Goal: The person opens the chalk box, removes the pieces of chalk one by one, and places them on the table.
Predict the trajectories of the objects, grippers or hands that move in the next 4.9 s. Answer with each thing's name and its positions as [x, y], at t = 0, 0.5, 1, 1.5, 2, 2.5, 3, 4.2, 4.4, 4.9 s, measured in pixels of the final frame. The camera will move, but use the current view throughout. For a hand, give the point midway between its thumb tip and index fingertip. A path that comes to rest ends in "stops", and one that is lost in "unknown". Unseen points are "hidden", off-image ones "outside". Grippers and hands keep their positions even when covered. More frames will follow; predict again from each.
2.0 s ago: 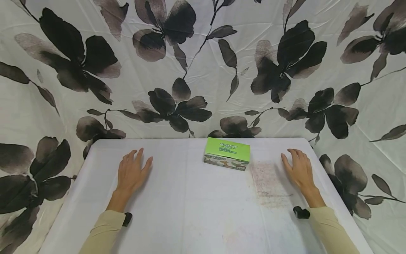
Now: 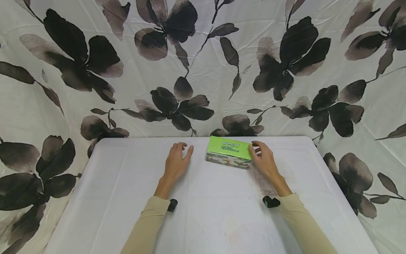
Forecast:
green cardboard chalk box: [229, 152] [225, 152] [221, 153] [219, 154] [217, 157] [215, 160] [213, 164] [212, 170] stops
left hand: [184, 146] [193, 144] [195, 146] [193, 148] [190, 151] [188, 156] [186, 160] [187, 166] stops
right hand: [244, 143] [238, 144] [234, 144] [232, 146] [230, 148] [229, 151] [227, 154] [221, 157] [215, 160] [210, 166]

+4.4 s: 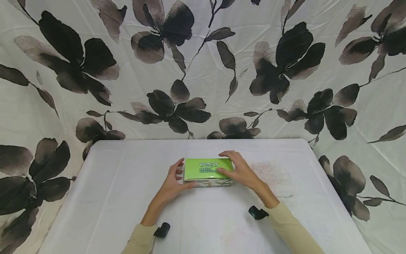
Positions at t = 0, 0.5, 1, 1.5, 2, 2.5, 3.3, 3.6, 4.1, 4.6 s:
right hand: [212, 162] [206, 169] [206, 170] [206, 167] [218, 157] [225, 158] [223, 151] [223, 153] [223, 154] [225, 155]

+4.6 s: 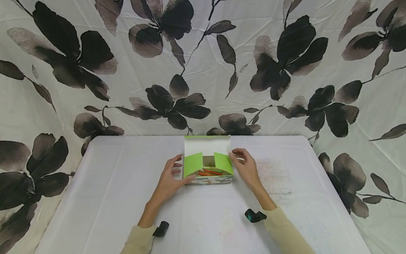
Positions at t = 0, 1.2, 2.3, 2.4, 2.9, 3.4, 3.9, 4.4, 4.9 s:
left hand: [183, 165] [180, 167] [176, 175] [176, 176] [179, 178] [180, 178] [189, 177] stops
right hand: [225, 152] [226, 165] [229, 174] [229, 174] [227, 176] [228, 175] [226, 174] [219, 162] [205, 164]

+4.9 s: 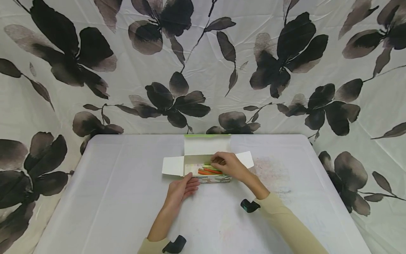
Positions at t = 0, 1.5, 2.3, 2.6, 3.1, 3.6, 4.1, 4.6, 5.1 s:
orange chalk stick: [213, 171] [211, 172] [223, 156] [233, 151] [250, 146] [263, 153] [261, 164] [259, 167] [259, 167]
right hand: [205, 162] [203, 171] [214, 153] [225, 148] [243, 143] [256, 149] [254, 161] [252, 162] [256, 154]

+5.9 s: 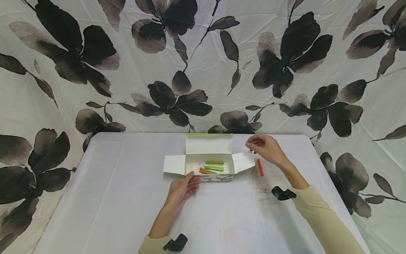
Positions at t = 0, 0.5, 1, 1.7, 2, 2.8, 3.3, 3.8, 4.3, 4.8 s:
olive green chalk stick: [214, 162] [214, 162] [214, 162] hidden hidden [211, 163] [219, 157] [236, 151] [253, 148] [264, 155]
right hand: [240, 144] [222, 150] [209, 161] [203, 169] [202, 170] [204, 169] [212, 159] [230, 151] [247, 149] [258, 155]

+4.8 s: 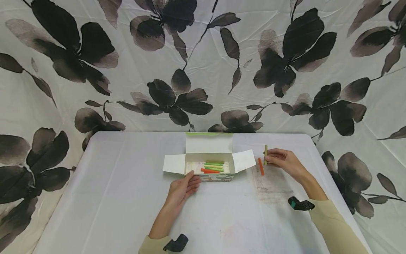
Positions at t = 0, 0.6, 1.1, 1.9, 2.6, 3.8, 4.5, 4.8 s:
olive green chalk stick: [265, 155] [267, 165] stops
right hand: [259, 155] [260, 164] [259, 166] [259, 150] [238, 146] [204, 166] [198, 169] [197, 170]

